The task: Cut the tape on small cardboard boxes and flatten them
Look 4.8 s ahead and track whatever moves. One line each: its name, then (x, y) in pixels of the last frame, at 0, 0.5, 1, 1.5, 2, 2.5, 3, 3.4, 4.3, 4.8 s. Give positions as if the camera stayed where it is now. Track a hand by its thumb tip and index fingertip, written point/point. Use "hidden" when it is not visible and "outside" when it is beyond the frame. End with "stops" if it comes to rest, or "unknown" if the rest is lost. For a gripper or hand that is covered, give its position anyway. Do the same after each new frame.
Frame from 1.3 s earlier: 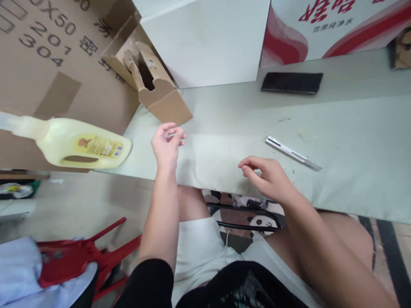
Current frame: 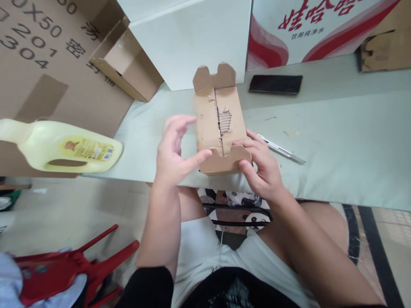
small brown cardboard box: (220, 122) (223, 132) (219, 134) (216, 136) (202, 140) (222, 126) (232, 118) (228, 124) (213, 129) (204, 137)
silver utility knife: (280, 150) (280, 150) (280, 150) (280, 150) (280, 150) (280, 150) (280, 150) (280, 150) (280, 150) (267, 142)
left hand: (210, 150)/(197, 118) (216, 107)/(211, 90) (213, 158)/(201, 106) (211, 155)/(198, 107) (180, 162)/(172, 119) (201, 155)/(202, 142) (213, 146)/(208, 147) (204, 149)/(200, 153) (188, 117)/(186, 108) (191, 127)/(183, 110)
right hand: (239, 162)/(231, 157) (238, 159)/(239, 140) (234, 161)/(231, 150) (251, 147)/(245, 137) (233, 154)/(231, 148) (251, 150)/(252, 121) (244, 154)/(245, 135) (226, 161)/(238, 146) (220, 172)/(215, 160) (269, 147)/(272, 137)

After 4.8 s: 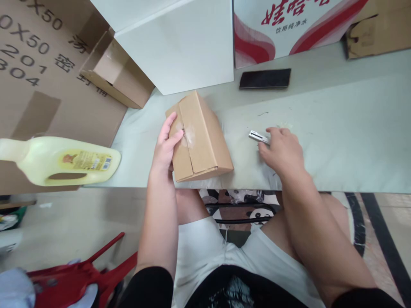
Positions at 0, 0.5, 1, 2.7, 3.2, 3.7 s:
small brown cardboard box: (198, 139) (207, 139) (216, 140) (215, 136) (217, 139) (216, 141)
silver utility knife: (261, 138) (278, 121) (266, 153) (250, 165) (281, 159) (314, 152)
right hand: (263, 142)/(265, 132) (272, 131)/(275, 124) (244, 145)/(245, 144) (234, 157)/(237, 163) unknown

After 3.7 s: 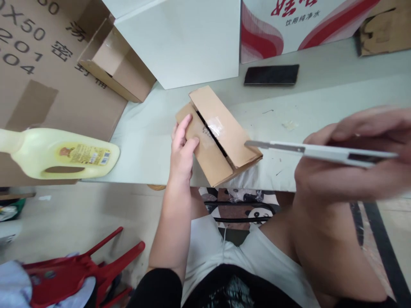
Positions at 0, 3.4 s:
small brown cardboard box: (218, 139) (225, 151)
right hand: outside/(368, 151) (243, 146)/(247, 131)

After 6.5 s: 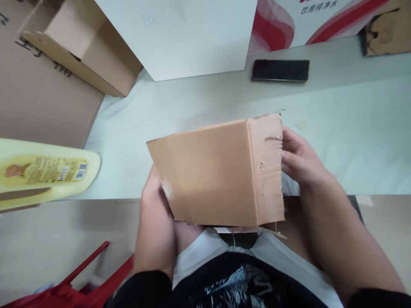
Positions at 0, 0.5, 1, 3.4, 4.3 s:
small brown cardboard box: (218, 173) (215, 148) (212, 123) (406, 10) (406, 10)
small brown cardboard box: (87, 47) (87, 47) (87, 47) (87, 47) (68, 44)

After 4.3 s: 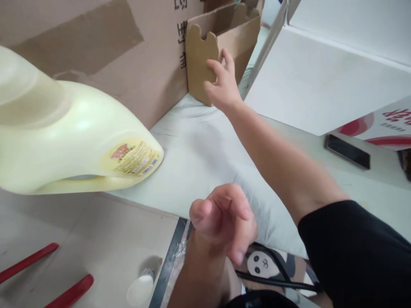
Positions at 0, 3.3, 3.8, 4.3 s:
small brown cardboard box: (222, 51) outside (396, 199) (407, 208)
right hand: (206, 87)/(203, 66) outside (391, 226)/outside (398, 231)/outside

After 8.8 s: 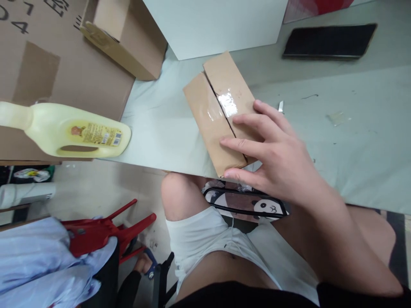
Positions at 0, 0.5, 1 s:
right hand: (222, 172)/(222, 145) (223, 171)/(222, 146) (228, 160)/(221, 148)

